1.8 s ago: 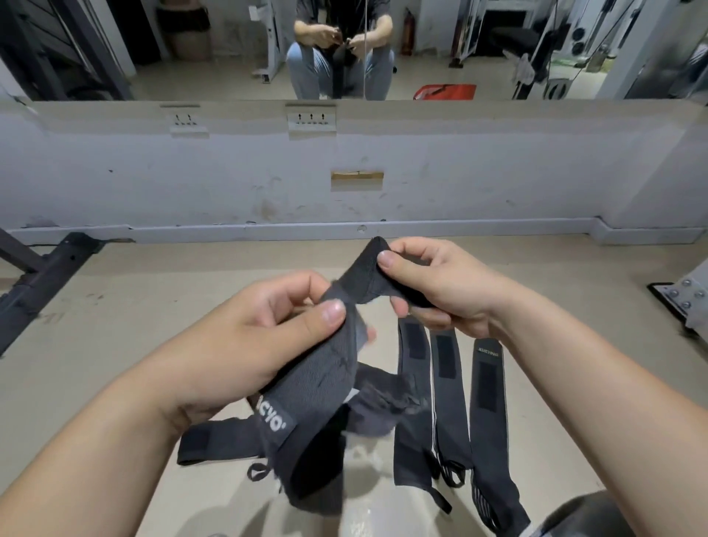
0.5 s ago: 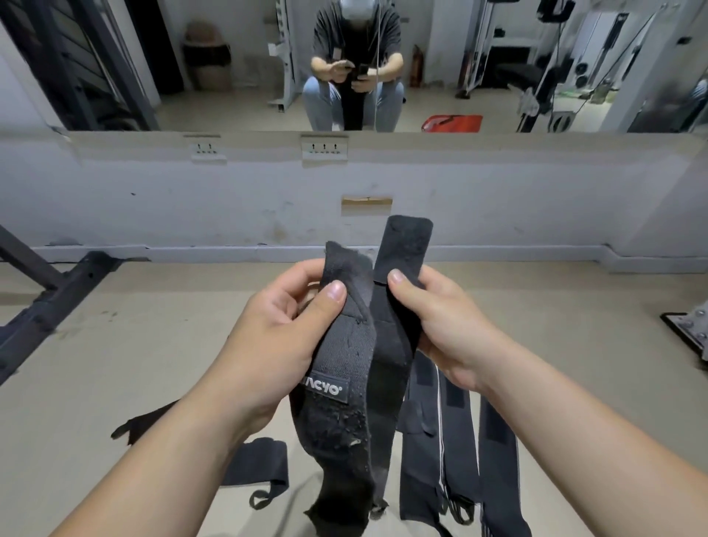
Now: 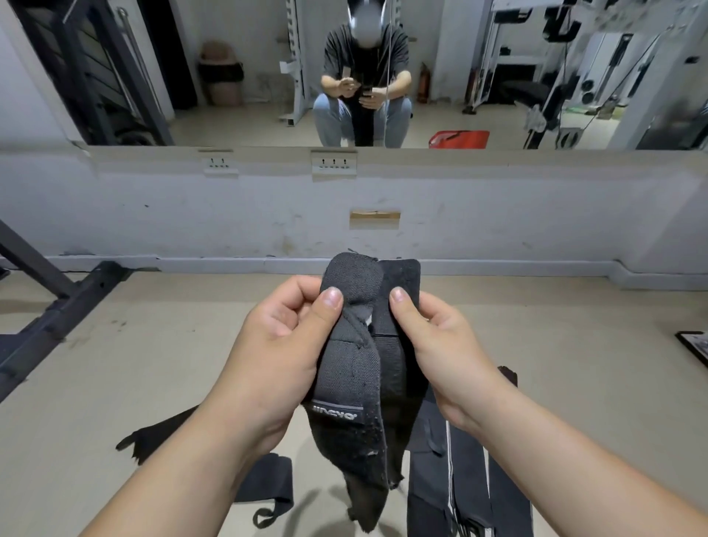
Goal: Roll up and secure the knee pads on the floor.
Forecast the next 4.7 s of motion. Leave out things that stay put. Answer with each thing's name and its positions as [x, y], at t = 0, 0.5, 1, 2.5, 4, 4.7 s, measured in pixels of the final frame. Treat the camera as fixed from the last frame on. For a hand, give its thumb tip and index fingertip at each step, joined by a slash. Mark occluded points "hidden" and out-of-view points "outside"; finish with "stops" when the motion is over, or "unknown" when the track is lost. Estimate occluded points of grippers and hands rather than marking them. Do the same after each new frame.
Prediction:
black JINCYO wrap pair: [360, 404] [353, 415] [359, 419] [357, 430] [405, 435] [422, 433]
left hand: [339, 295]/[351, 301] [341, 294]/[350, 288] [347, 297]/[356, 296] [355, 301]/[355, 308] [405, 398]/[418, 393] [420, 425]/[433, 421]
right hand: [395, 292]/[373, 298] [375, 299]/[347, 303] [371, 302]/[336, 309] [375, 306]/[342, 316] [431, 279]/[417, 274] [463, 272]/[441, 275]

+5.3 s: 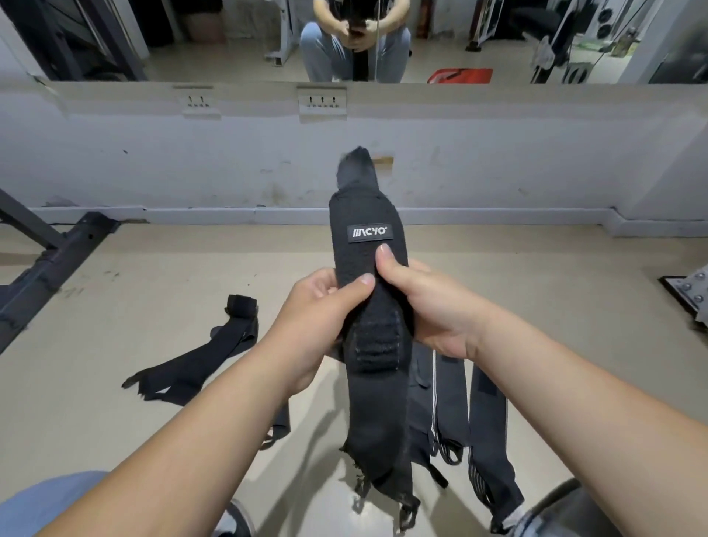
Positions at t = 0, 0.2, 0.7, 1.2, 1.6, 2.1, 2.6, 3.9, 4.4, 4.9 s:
black JINCYO wrap pair: [376, 338] [391, 313] [373, 359] [377, 341] [368, 334] [362, 385] stops
black JINCYO wrap: [306, 321] [306, 321] [306, 321] [352, 298] [351, 306] [307, 293] [249, 327] [348, 252] [431, 228] [403, 231]
black MANUEKLEAR wrap: [279, 421] [279, 421] [279, 421] [279, 421] [279, 421] [279, 421] [279, 421] [314, 308] [390, 316] [366, 287]
left hand: [369, 276]/[373, 282] [393, 365]/[401, 346] [375, 385]/[379, 386] [362, 356]/[368, 343] [343, 350]/[339, 348] [316, 305]/[304, 312] [304, 403]/[310, 398] [325, 244]/[331, 246] [359, 274]/[368, 277] [340, 246]/[366, 250]
right hand: [376, 250]/[347, 271] [410, 235]/[379, 251] [382, 335]/[377, 325] [391, 336]/[389, 311] [387, 326]/[377, 301] [329, 295]/[325, 322] [299, 353]/[292, 356] [329, 223]/[319, 244] [402, 217]/[384, 230] [382, 244]/[369, 234]

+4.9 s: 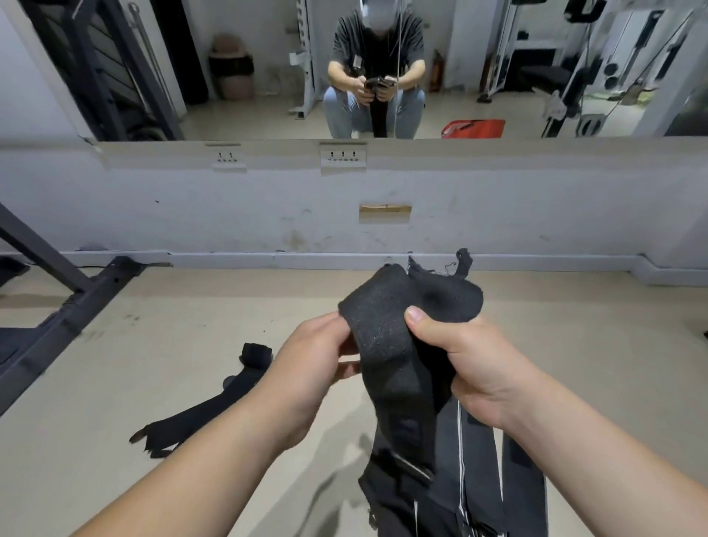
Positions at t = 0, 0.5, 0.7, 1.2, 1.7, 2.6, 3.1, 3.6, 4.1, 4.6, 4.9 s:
black JINCYO wrap: [442, 332] [433, 350] [439, 357] [399, 459] [414, 429] [444, 407] [434, 371] outside [345, 354] [352, 408] [337, 411]
black MANUEKLEAR wrap: [393, 365] [380, 361] [382, 367] [373, 382] [369, 391] [392, 398] [395, 410] [431, 529] [377, 428] [406, 416] [404, 413]
left hand: [364, 317]/[391, 321] [355, 311]/[357, 282] [369, 321]/[366, 291] [373, 307]/[366, 283] [361, 294]/[349, 278] [384, 337]/[405, 341] [337, 330]/[322, 386] [428, 512]/[427, 362] [383, 394]/[385, 376] [359, 325]/[380, 339] [331, 321]/[343, 326]
right hand: [409, 315]/[395, 303] [405, 300]/[383, 306] [421, 289]/[393, 308] [409, 289]/[354, 310] [359, 358]/[347, 342] [395, 321]/[368, 371] [406, 401]/[404, 384] [413, 484]/[396, 474] [431, 302]/[420, 349] [391, 347]/[381, 341] [389, 349]/[377, 330]

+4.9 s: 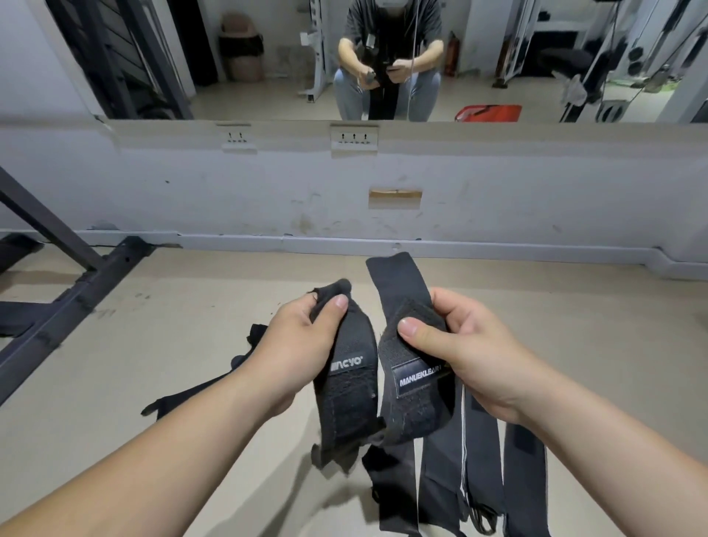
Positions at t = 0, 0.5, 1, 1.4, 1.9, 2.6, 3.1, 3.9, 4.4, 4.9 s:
black JINCYO wrap: [346, 387] [348, 412] [362, 405] [355, 420] [362, 424] [371, 428] [366, 419] [419, 426] [379, 414] [341, 389]
black MANUEKLEAR wrap: [416, 387] [411, 401] [399, 405] [398, 402] [397, 405] [401, 410] [396, 383] [430, 402] [385, 393] [344, 383]
left hand: [342, 299]/[354, 305] [362, 311]/[376, 306] [391, 317]/[401, 328] [395, 319]/[413, 312] [385, 325]/[413, 325] [395, 343]/[418, 325] [370, 304]/[383, 285] [433, 451]/[443, 446] [386, 419]/[395, 427] [331, 407]/[339, 406]
right hand: [401, 327]/[389, 308] [407, 301]/[389, 309] [399, 306]/[386, 315] [398, 309]/[394, 314] [398, 310]/[398, 311] [398, 299]/[402, 339] [374, 357]/[357, 353] [438, 285]/[435, 304] [398, 334]/[389, 318] [364, 339]/[353, 314]

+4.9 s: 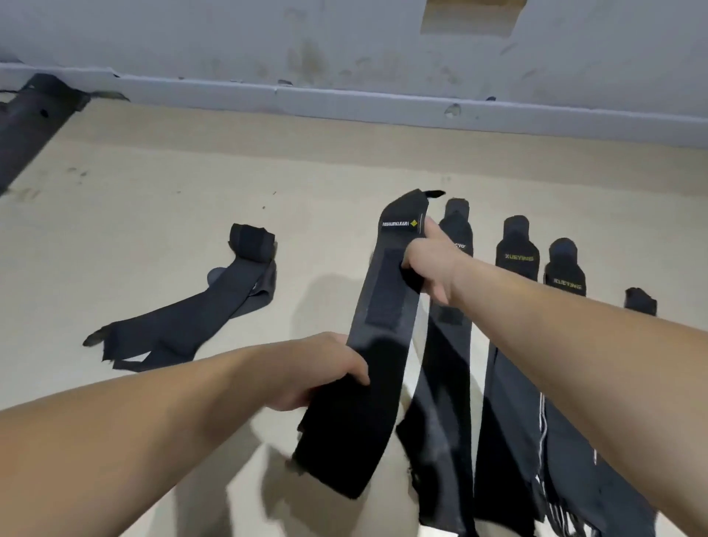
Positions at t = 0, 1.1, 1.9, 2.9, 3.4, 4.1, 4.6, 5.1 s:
black JINCYO wrap: [374, 343] [381, 322] [381, 322] hidden hidden hidden hidden hidden
black XTEP wrap: [199, 312] [205, 296] [277, 317] hidden hidden hidden hidden hidden
black XUEYING wrap: [257, 297] [251, 298] [297, 302] hidden hidden hidden hidden hidden
left hand: [361, 382]/[372, 374] [223, 304]/[216, 288] [297, 313]/[298, 322] unknown
right hand: [415, 265]/[396, 219] [318, 313]/[321, 305] [309, 298]/[301, 327] unknown

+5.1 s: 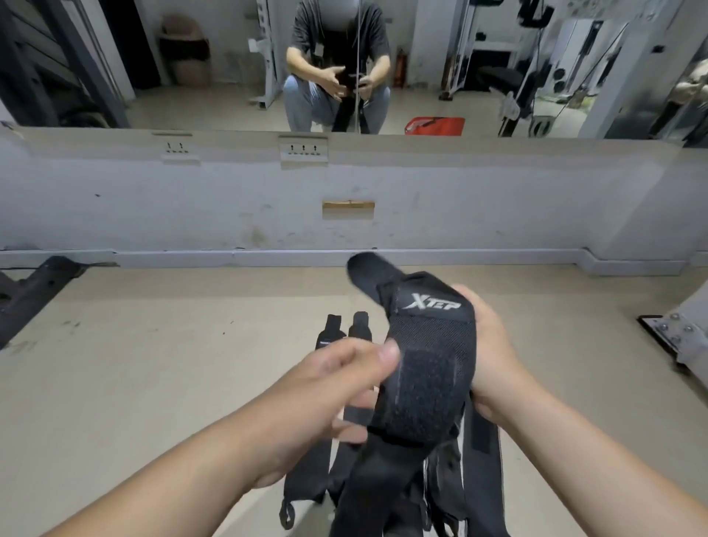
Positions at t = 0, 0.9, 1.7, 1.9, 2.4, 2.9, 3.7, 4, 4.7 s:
black XTEP wrap: [420, 382] [311, 383] [348, 400] [341, 402] [311, 405] [328, 442] [319, 443] [333, 453] [324, 447]
black XUEYING wrap: [446, 460] [409, 353] [416, 370] [407, 383] [376, 404] [377, 416] [376, 409] [372, 403] [360, 391]
left hand: [400, 346]/[399, 365] [338, 342]/[349, 300] [356, 298]/[371, 315] [343, 298]/[363, 312] [327, 304]/[345, 326] [361, 332]/[386, 353] [360, 342]/[384, 345] [355, 329]/[385, 340] [342, 321]/[364, 313]
right hand: [416, 316]/[426, 312] [412, 303]/[402, 295] [397, 306]/[381, 304] [396, 308]/[380, 308] [369, 334]/[360, 315] [374, 339]/[374, 322] [376, 334]/[384, 323] [381, 316]/[369, 310] [341, 338]/[324, 340]

